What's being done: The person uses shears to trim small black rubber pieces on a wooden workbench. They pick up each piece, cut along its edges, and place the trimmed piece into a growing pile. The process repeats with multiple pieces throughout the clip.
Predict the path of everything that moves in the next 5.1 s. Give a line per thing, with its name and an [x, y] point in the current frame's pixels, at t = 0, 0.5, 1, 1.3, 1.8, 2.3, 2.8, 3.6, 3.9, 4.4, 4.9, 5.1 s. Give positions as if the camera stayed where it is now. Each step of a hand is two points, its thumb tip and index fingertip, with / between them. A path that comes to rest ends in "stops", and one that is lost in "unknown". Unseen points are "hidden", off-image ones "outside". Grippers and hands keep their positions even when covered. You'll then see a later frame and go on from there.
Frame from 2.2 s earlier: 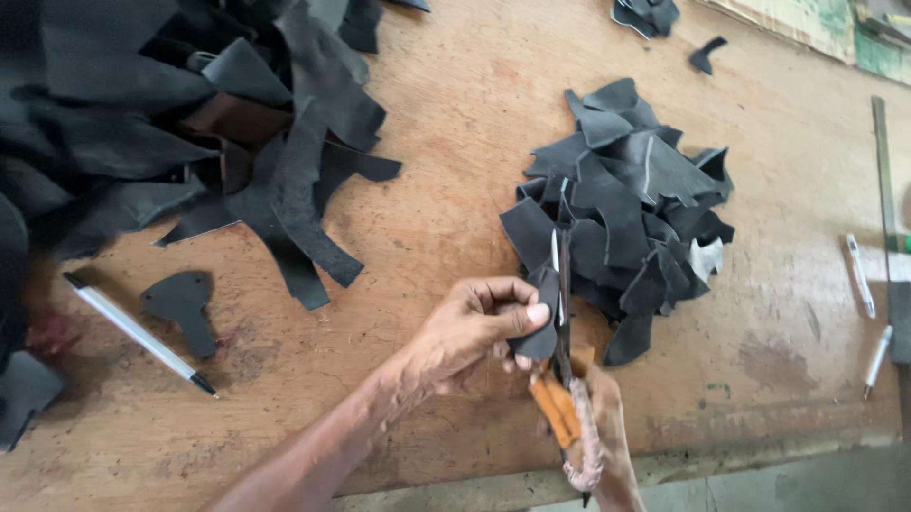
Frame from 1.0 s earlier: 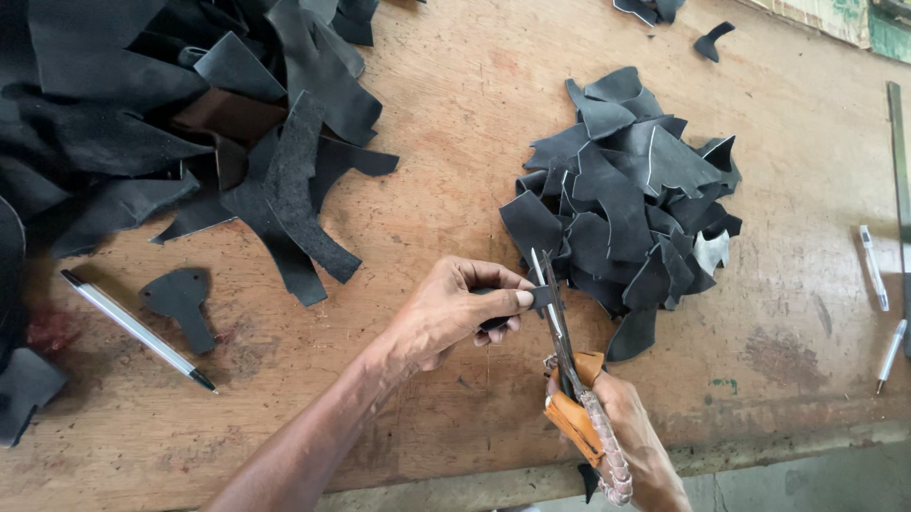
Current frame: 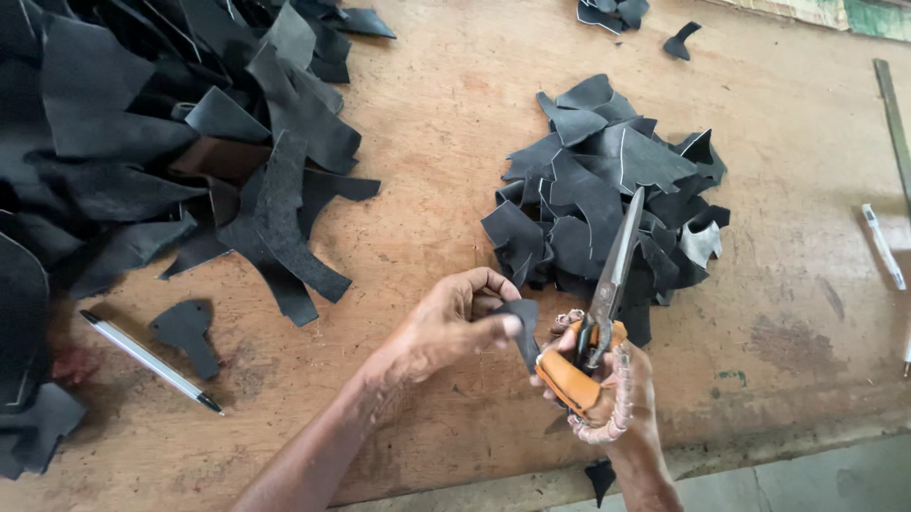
large shears with orange wrapped handles: [599, 321] [615, 305] [592, 300] [599, 364] [590, 359] [662, 298] [723, 343] [633, 351] [600, 363] [560, 347] [569, 331] [560, 330]
small black flared rubber piece: [522, 324] [530, 309] [513, 297] [503, 351] outside stops
broad black rubber piece: [511, 233] [511, 233] [511, 233] [511, 233] [511, 233] [511, 233] [511, 233] [511, 232] [518, 233] [513, 243] [503, 246] [500, 248]
thin black rubber offcuts: hidden hidden hidden [487, 302] [487, 302] [519, 343] [574, 405] [572, 469] stops
left hand: [517, 329]/[518, 299] [493, 283]/[516, 283] [525, 310]/[526, 291] [516, 358]/[525, 350] [556, 226]/[542, 180] [531, 358]/[537, 302] [604, 465]/[619, 386] [515, 238]/[489, 205] [511, 240]/[502, 205] [502, 258]/[486, 250] [475, 274]/[470, 260] [480, 278]/[472, 263]
right hand: [578, 346]/[568, 338] [596, 338]/[580, 328] [601, 324]/[561, 318] [623, 370]/[580, 346] [604, 384]/[559, 354] [655, 336]/[598, 313] [723, 388]/[659, 359] [658, 376]/[607, 358] [625, 395]/[576, 372] [551, 376]/[548, 370] [558, 361]/[559, 353] [558, 348]/[540, 339]

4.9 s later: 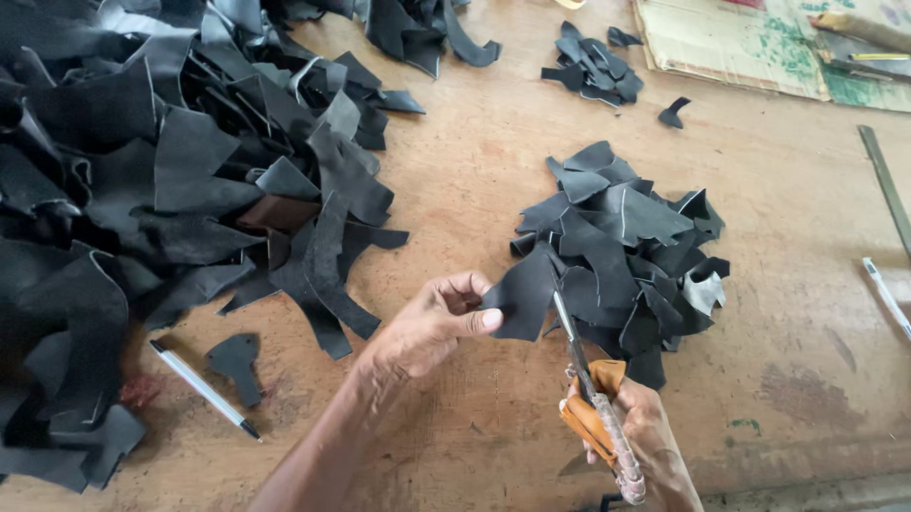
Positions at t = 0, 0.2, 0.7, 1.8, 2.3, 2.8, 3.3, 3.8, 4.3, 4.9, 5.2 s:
large shears with orange wrapped handles: [584, 375] [575, 374] [556, 376] [554, 371] [559, 377] [560, 388] [559, 378] [563, 376] [562, 375] [562, 382] [561, 382]
broad black rubber piece: [522, 294] [520, 296] [501, 277] [505, 279] [508, 282] [509, 291] [519, 309] [520, 307] [526, 310] [533, 312] [533, 315]
left hand: [499, 319]/[493, 306] [503, 322]/[496, 309] [498, 303]/[510, 288] [500, 304]/[510, 288] [501, 309]/[511, 292] [505, 303]/[513, 297] [513, 318]/[529, 315] [510, 310]/[532, 308] [514, 312]/[527, 320] [513, 313]/[533, 328] [516, 315]/[534, 329]
right hand: [574, 404]/[575, 396] [573, 391]/[557, 383] [557, 403]/[547, 395] [556, 396]/[543, 399] [562, 405]/[549, 405] [554, 422]/[549, 413] [556, 391]/[543, 388] [557, 391]/[546, 398] [548, 394]/[538, 399] [550, 390]/[540, 403] [554, 399]/[540, 407]

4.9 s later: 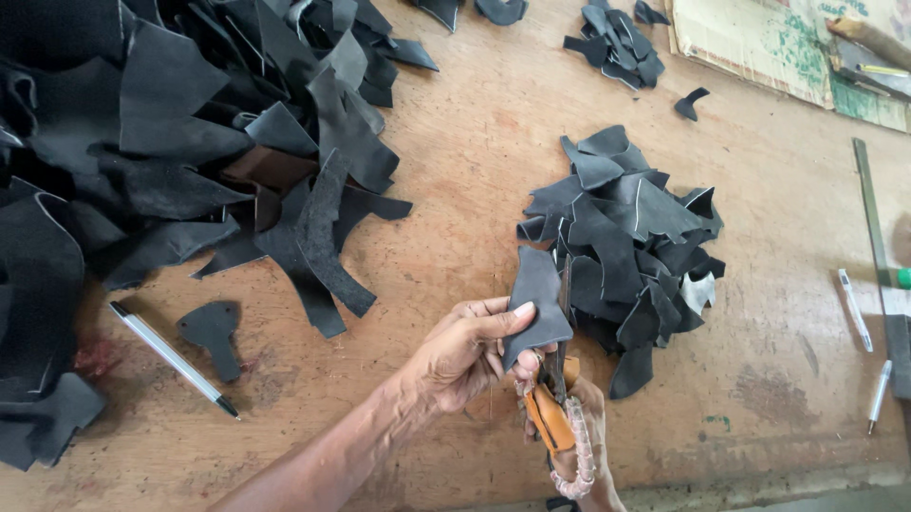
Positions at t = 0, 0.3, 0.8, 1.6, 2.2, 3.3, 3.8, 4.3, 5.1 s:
large shears with orange wrapped handles: [555, 373] [555, 373] [551, 374] [573, 379] [559, 387] [537, 374] [548, 363] [550, 362] [557, 371]
broad black rubber piece: [538, 303] [538, 306] [534, 314] [525, 329] [527, 306] [496, 279] stops
left hand: [523, 304]/[542, 321] [525, 307]/[543, 323] [525, 299]/[536, 297] [526, 309]/[543, 302] [515, 318]/[507, 297] [513, 292]/[507, 274] [516, 295]/[518, 279] [509, 288]/[515, 276] [510, 290]/[519, 281]
right hand: [543, 380]/[530, 391] [546, 390]/[530, 396] [532, 379]/[525, 375] [564, 410]/[554, 398] [539, 407]/[544, 394] [533, 401]/[517, 389] [537, 390]/[520, 374] [535, 379]/[522, 370] [552, 397]/[537, 393]

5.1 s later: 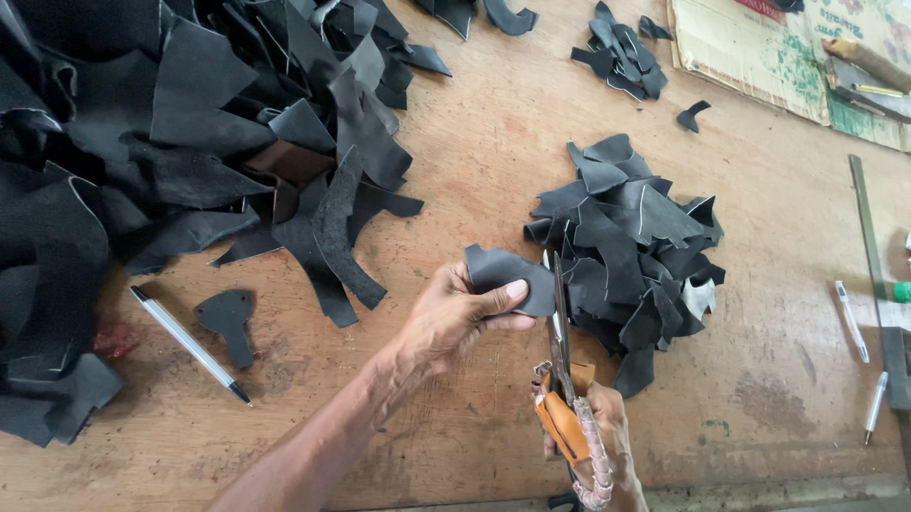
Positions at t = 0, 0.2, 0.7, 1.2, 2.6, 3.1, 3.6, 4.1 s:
large shears with orange wrapped handles: [561, 370] [563, 375] [565, 372] [564, 369] [561, 399] [554, 384] [555, 365] [554, 364]
broad black rubber piece: [510, 279] [511, 283] [517, 290] [516, 289] [517, 276] [533, 279] stops
left hand: [520, 286]/[528, 278] [522, 291]/[532, 283] [531, 297]/[541, 295] [528, 298]/[539, 294] [515, 301]/[525, 291] [526, 307]/[529, 295] stops
right hand: [556, 395]/[542, 391] [563, 400]/[550, 392] [558, 398]/[546, 391] [563, 395]/[548, 391] [559, 432]/[551, 420] [552, 414]/[543, 407] [546, 390]/[533, 379] [545, 387]/[530, 378]

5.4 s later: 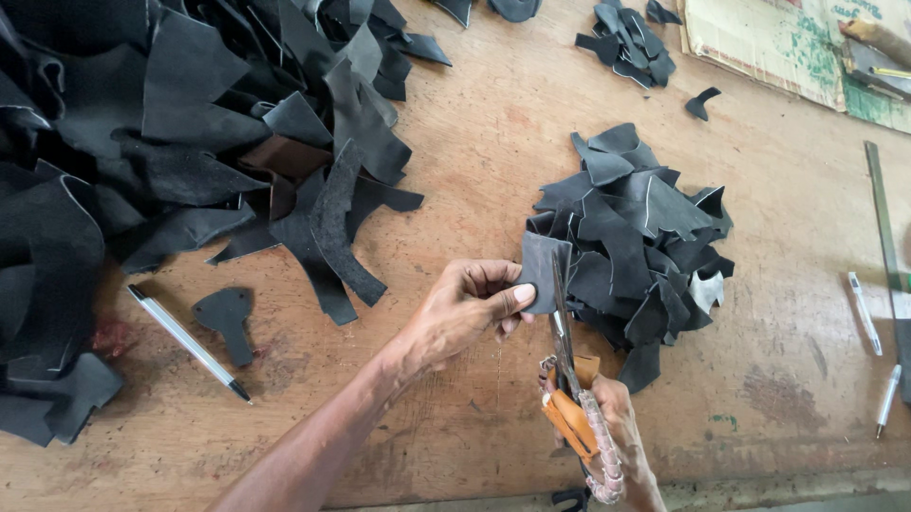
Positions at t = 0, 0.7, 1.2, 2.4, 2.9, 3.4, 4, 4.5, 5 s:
broad black rubber piece: [542, 273] [549, 273] [549, 279] [540, 303] [545, 310] [550, 313] [549, 311] [554, 311] [563, 311]
left hand: [532, 292]/[535, 301] [538, 289]/[547, 298] [536, 298]/[544, 309] [534, 310]/[546, 311] [535, 314]/[537, 330] [544, 316]/[543, 336] [541, 311]/[544, 323] [542, 309]/[544, 321] [546, 315]/[551, 326]
right hand: [561, 390]/[546, 384] [546, 386]/[539, 378] [556, 376]/[544, 376] [565, 388]/[553, 388] [561, 391]/[549, 387] [556, 377]/[544, 381] [561, 381]/[549, 387] [560, 383]/[552, 390] [568, 416]/[561, 419]

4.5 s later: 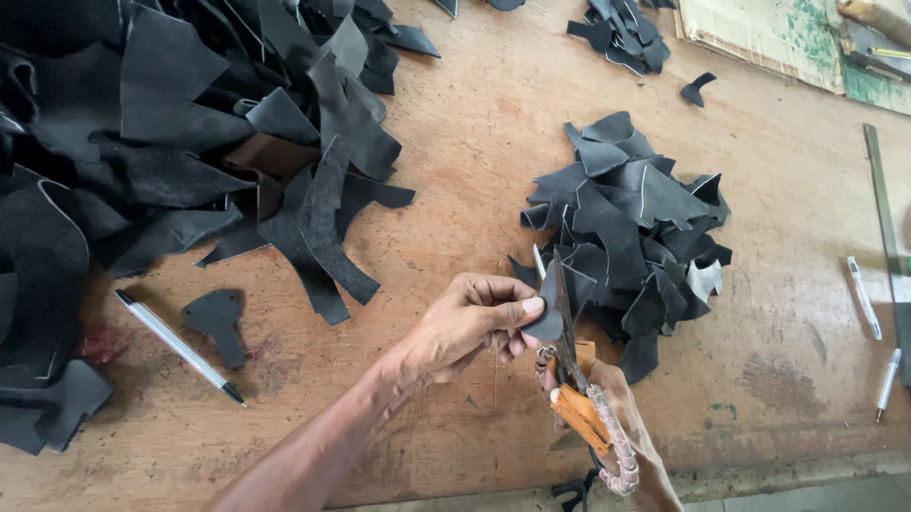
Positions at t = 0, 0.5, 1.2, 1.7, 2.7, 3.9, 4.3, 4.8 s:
large shears with orange wrapped handles: [567, 354] [573, 365] [569, 366] [563, 366] [550, 371] [573, 371] stops
broad black rubber piece: [548, 306] [557, 306] [557, 305] [552, 308] [535, 315] [523, 311] stops
left hand: [536, 304]/[539, 316] [540, 309]/[545, 321] [543, 308]/[554, 323] [544, 309]/[548, 325] [532, 293]/[535, 294] [537, 310]/[545, 304] [536, 313]/[545, 307] [537, 316]/[546, 312]
right hand: [556, 377]/[549, 384] [565, 409]/[559, 413] [570, 429]/[560, 432] [553, 384]/[545, 392] [540, 389]/[529, 394] [566, 397]/[557, 397] [555, 398]/[562, 395] [568, 393]/[559, 397]

